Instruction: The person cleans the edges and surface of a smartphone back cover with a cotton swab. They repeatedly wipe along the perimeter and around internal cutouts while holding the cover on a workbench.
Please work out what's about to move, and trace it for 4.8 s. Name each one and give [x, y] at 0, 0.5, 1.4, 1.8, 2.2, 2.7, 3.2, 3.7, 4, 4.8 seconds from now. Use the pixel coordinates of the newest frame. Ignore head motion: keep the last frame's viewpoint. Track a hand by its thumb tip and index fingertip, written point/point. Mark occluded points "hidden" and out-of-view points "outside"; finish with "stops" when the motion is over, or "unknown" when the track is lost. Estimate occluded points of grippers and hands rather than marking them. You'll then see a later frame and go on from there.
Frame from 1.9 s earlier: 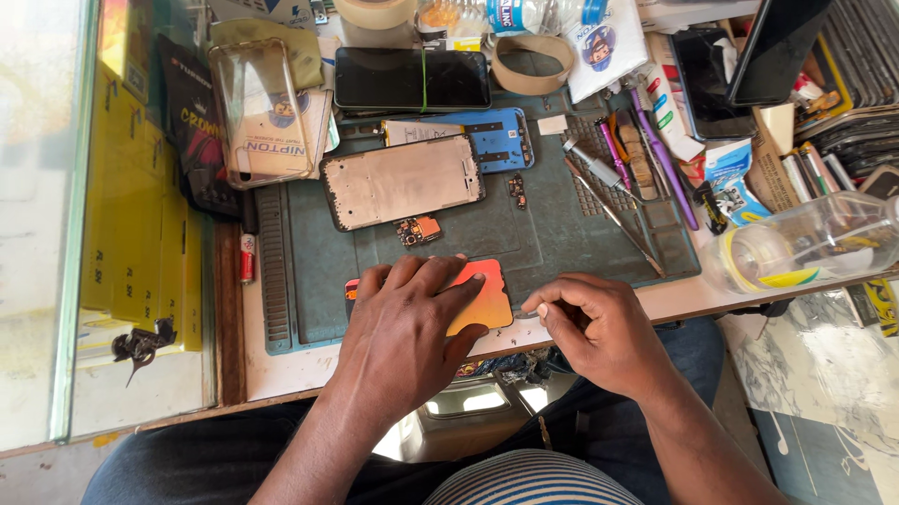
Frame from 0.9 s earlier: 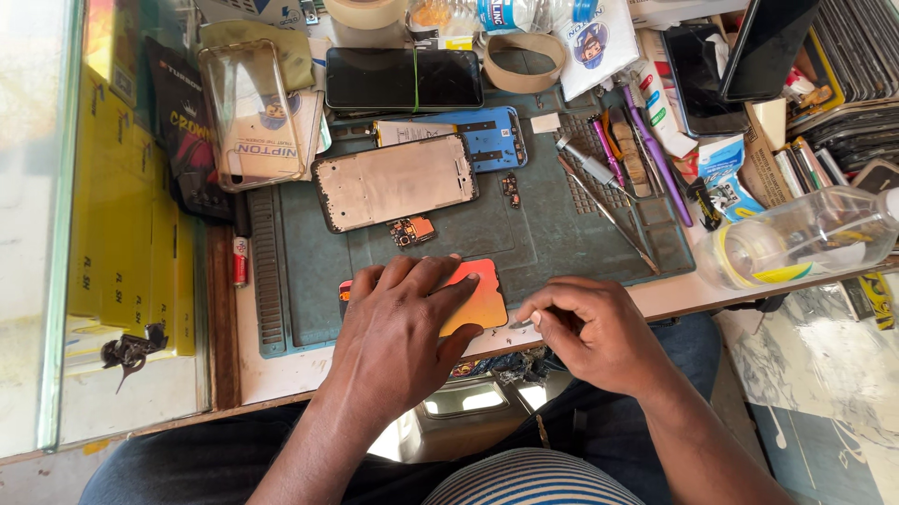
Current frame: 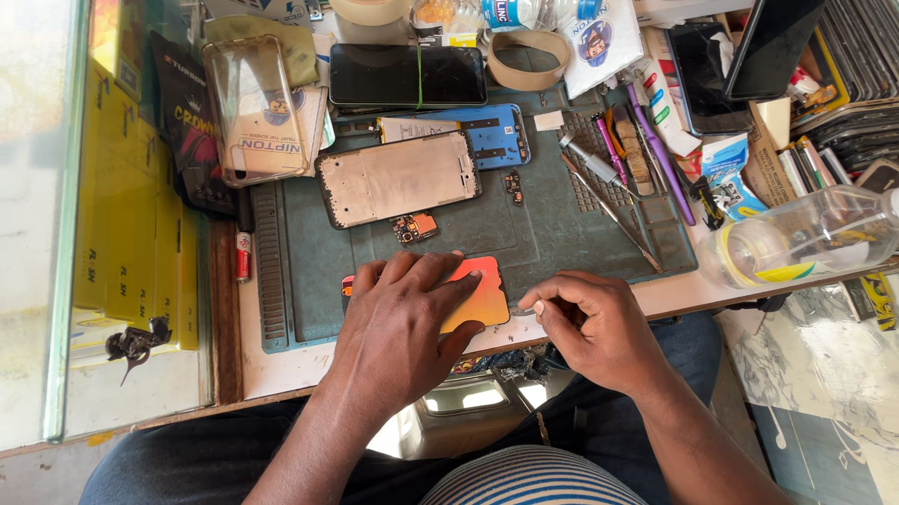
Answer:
small thin cleaning tool: [525, 310] [523, 319] [523, 319] [528, 320] [520, 324] [525, 316] [526, 314] [523, 317] [530, 307] [532, 340]
left hand: [474, 332]/[470, 284] [474, 333]/[470, 283] [475, 333]/[469, 284] [475, 332]/[469, 285] [475, 329]/[469, 282] [475, 328]/[465, 283] [473, 328]/[463, 282] [473, 328]/[463, 280] [476, 333]/[464, 277] [461, 335]/[451, 275]
right hand: [541, 307]/[526, 305] [539, 313]/[524, 312] [537, 315]/[521, 313] [542, 314]/[528, 309] [534, 319]/[522, 314] [541, 314]/[528, 307] [543, 313]/[530, 305] [540, 315]/[525, 308] [546, 310]/[530, 299] [531, 346]/[523, 330]

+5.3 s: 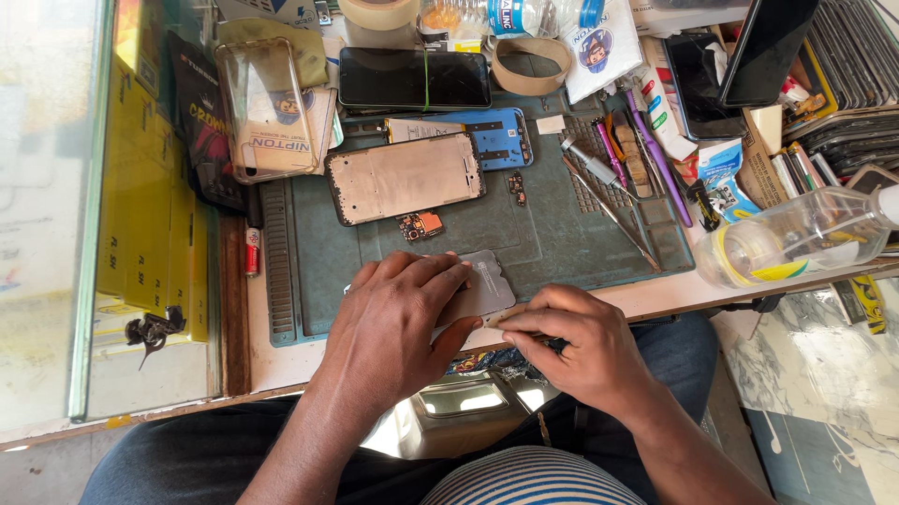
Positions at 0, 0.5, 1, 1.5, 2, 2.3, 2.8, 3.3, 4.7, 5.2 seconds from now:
orange-pink smartphone panel: [478, 290] [473, 293] [472, 291] [473, 290] [474, 290] [472, 291] [486, 273] [477, 292] stops
small thin cleaning tool: [501, 317] [528, 314] [527, 306] [524, 318] [527, 313] [528, 315] [559, 318] [550, 304] [519, 322] [519, 318]
left hand: [468, 323]/[458, 272] [466, 333]/[456, 273] [464, 335]/[459, 272] [467, 332]/[458, 274] [467, 333]/[459, 277] [468, 337]/[460, 276] [502, 334]/[492, 316] [474, 335]/[460, 275] stops
right hand: [512, 339]/[506, 321] [536, 321]/[536, 312] [536, 314]/[535, 306] [531, 330]/[538, 322] [530, 326]/[538, 324] [534, 325]/[538, 316] [543, 318]/[543, 309] [545, 302]/[546, 295] [515, 332]/[525, 331] [518, 330]/[530, 331]

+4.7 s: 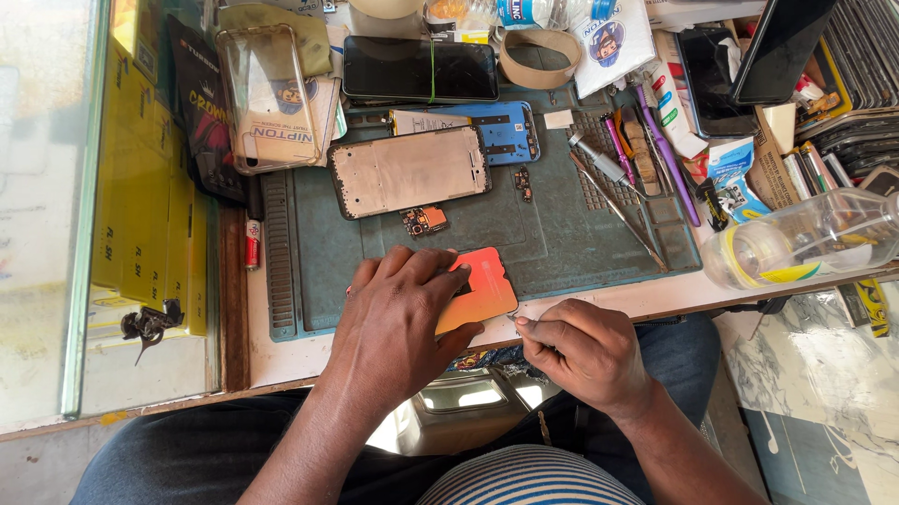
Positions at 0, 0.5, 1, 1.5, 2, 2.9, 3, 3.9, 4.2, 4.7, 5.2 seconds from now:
right hand: [517, 331]/[527, 331] [520, 329]/[532, 331] [520, 328]/[530, 328] [527, 323]/[545, 327] [522, 327]/[533, 327] [529, 321]/[542, 320] [530, 323]/[542, 320] [521, 329]/[530, 323] [520, 328]/[535, 327] [520, 325]/[529, 321] [523, 326]/[536, 318]

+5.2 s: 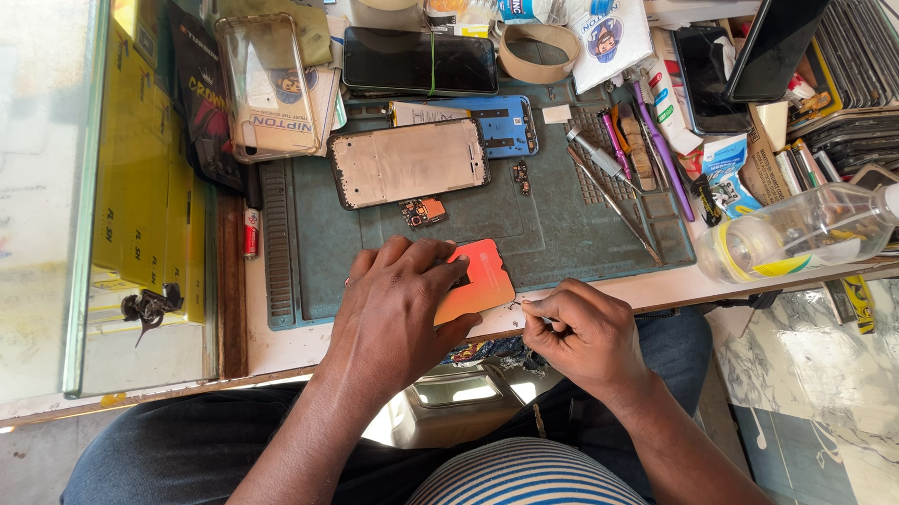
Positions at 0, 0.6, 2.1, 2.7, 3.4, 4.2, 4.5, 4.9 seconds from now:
right hand: [522, 317]/[535, 310] [527, 310]/[545, 310] [526, 316]/[539, 313] [536, 309]/[538, 300] [545, 302]/[531, 296] stops

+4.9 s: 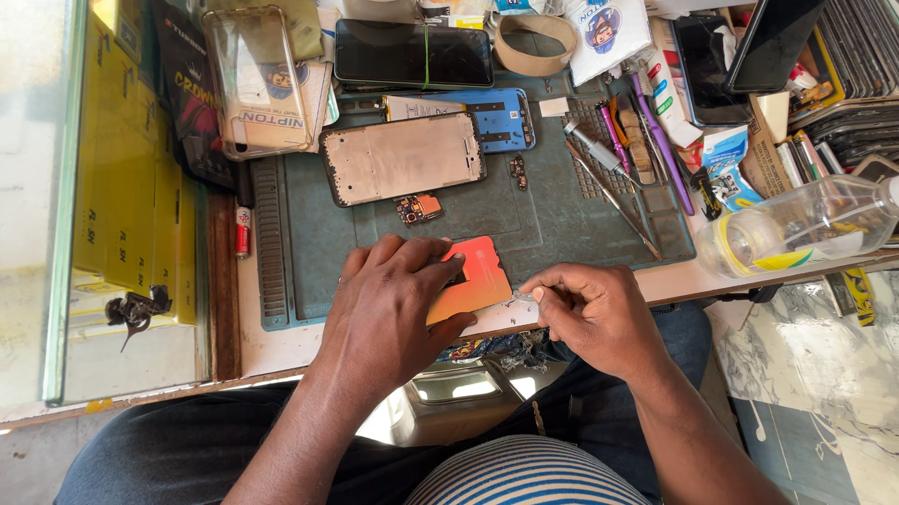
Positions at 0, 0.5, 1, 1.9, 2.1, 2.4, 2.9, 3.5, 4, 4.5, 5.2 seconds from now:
left hand: [465, 326]/[454, 267] [457, 327]/[452, 265] [490, 322]/[455, 267] [510, 312]/[462, 264] stops
right hand: [540, 296]/[526, 291] [550, 292]/[534, 282] [530, 314]/[525, 299] [523, 314]/[522, 299] [524, 313]/[522, 298] [527, 316]/[524, 301] [525, 316]/[524, 303] [525, 311]/[524, 297] stops

